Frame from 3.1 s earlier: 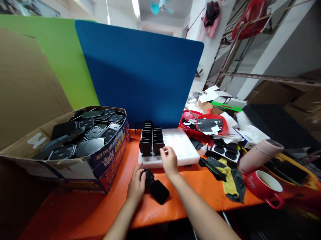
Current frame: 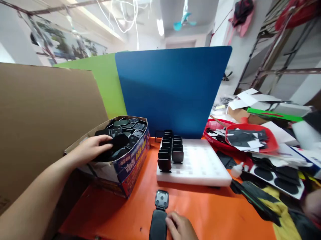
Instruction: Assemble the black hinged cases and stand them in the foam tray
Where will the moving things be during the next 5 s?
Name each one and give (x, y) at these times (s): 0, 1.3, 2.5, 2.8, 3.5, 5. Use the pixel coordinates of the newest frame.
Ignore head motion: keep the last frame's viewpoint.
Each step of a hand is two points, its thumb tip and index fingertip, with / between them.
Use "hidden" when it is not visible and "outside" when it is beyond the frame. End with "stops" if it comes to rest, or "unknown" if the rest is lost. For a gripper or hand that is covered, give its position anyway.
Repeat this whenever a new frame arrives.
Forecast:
black hinged case: (115, 143) hidden outside outside outside outside
silver stack of disc magnets: hidden hidden outside outside outside (191, 236)
right hand: (166, 218)/(166, 227) outside outside outside outside (192, 228)/outside

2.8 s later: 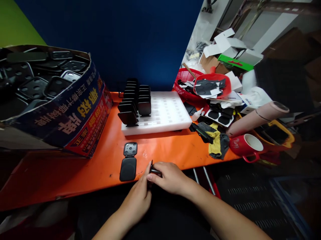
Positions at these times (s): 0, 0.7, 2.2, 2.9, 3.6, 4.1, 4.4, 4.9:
black hinged case: (150, 174) (152, 174) (146, 173) (151, 182) (143, 179) (141, 191) (106, 164) (107, 165)
silver stack of disc magnets: (156, 172) (155, 177) (153, 169) (160, 180) (155, 182) (154, 185) (151, 186) (146, 171)
left hand: (149, 190)/(155, 168) (151, 191)/(156, 169) (147, 175)/(151, 169) (142, 192)/(154, 173) (145, 180)/(148, 171) (140, 195)/(144, 184) (110, 151)/(104, 144) (136, 166)/(126, 150)
right hand: (148, 177)/(153, 178) (150, 179)/(152, 181) (154, 164)/(152, 173) (153, 171)/(157, 181) (151, 174)/(151, 181) (150, 176)/(153, 188) (151, 172)/(145, 187) (149, 169)/(144, 172)

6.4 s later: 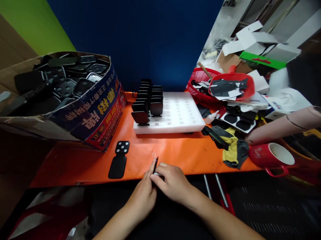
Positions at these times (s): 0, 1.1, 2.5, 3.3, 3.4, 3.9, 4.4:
black hinged case: (155, 170) (146, 174) (151, 176) (153, 179) (145, 169) (136, 157) (133, 160)
silver stack of disc magnets: (157, 175) (160, 169) (163, 178) (162, 175) (163, 171) (172, 158) (172, 156)
left hand: (156, 184)/(155, 161) (150, 169)/(152, 163) (150, 178)/(158, 169) (149, 178)/(156, 170) (144, 161)/(147, 153) (146, 178)/(150, 160) (127, 175)/(140, 158)
right hand: (153, 174)/(155, 178) (156, 160)/(152, 167) (159, 166)/(158, 174) (159, 166)/(160, 176) (161, 163)/(160, 171) (171, 148)/(168, 155) (170, 149)/(168, 152)

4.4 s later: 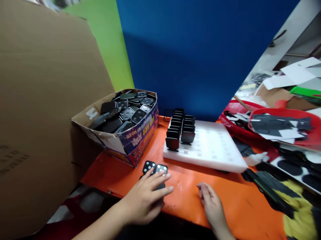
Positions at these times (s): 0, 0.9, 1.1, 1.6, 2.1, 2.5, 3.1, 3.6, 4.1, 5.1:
black hinged case: hidden (94, 111) (183, 215) (186, 220) (174, 205) (181, 203) (178, 204) (180, 207) (181, 207) (178, 214)
silver stack of disc magnets: (204, 194) (202, 188) (204, 202) (199, 194) (205, 187) (192, 198) (185, 197) (187, 198) (190, 199) (196, 202)
left hand: (157, 200)/(171, 186) (109, 116)/(111, 111) (188, 218)/(188, 206) (193, 222)/(197, 227) (179, 202)/(179, 197) (185, 218)/(184, 197) (177, 228)/(179, 192) (180, 230)/(182, 197) (186, 227)/(186, 204) (183, 208)/(186, 204)
right hand: (201, 184)/(197, 187) (195, 187)/(194, 188) (194, 194)/(187, 193) (191, 188)/(188, 192) (205, 187)/(197, 188) (192, 199)/(190, 203) (188, 199)/(185, 204) (189, 202)/(188, 207) (185, 205)/(184, 210) (197, 200)/(190, 207)

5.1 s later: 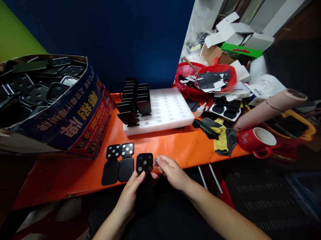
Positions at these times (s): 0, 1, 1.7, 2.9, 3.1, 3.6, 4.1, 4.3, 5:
black hinged case: (144, 179) (147, 170) (150, 165) (153, 175) (152, 176) (151, 176) (146, 168) (147, 159) (140, 160)
silver stack of disc magnets: (156, 162) (160, 167) (153, 168) hidden hidden hidden (158, 168) (155, 155) (155, 148)
left hand: (147, 172)/(152, 167) (150, 171)/(154, 163) (149, 174)/(154, 164) (151, 182)/(159, 171) (151, 182)/(158, 172) (151, 180)/(154, 173) (145, 155)/(144, 150) (144, 165)/(142, 150) (138, 181)/(141, 161)
right hand: (156, 160)/(153, 168) (158, 159)/(156, 170) (146, 167)/(149, 174) (158, 165)/(159, 173) (158, 165)/(158, 174) (157, 165)/(157, 175) (152, 167)/(154, 173) (149, 155)/(153, 162) (151, 148)/(150, 151)

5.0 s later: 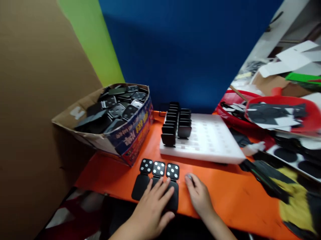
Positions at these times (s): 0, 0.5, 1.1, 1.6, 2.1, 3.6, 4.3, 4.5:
black hinged case: (172, 186) (181, 190) stops
black hinged case: hidden (97, 122) (171, 195) (174, 194) (183, 200) (185, 208) (183, 202) (177, 203)
silver stack of disc magnets: (190, 177) (185, 177) (195, 212) (188, 207) (188, 194) hidden (193, 201) (193, 197)
left hand: (167, 211)/(174, 188) (100, 120)/(102, 110) (166, 178)/(164, 180) (178, 192)/(180, 184) (185, 218)/(183, 189) (189, 224)/(185, 192) (188, 207)/(188, 193) (182, 204)/(184, 193)
right hand: (185, 176)/(183, 178) (182, 179)/(179, 178) (184, 210)/(179, 206) (182, 206)/(185, 211) (189, 196)/(188, 201) (193, 198)/(192, 208) (197, 195)/(190, 205) (195, 196)/(191, 206)

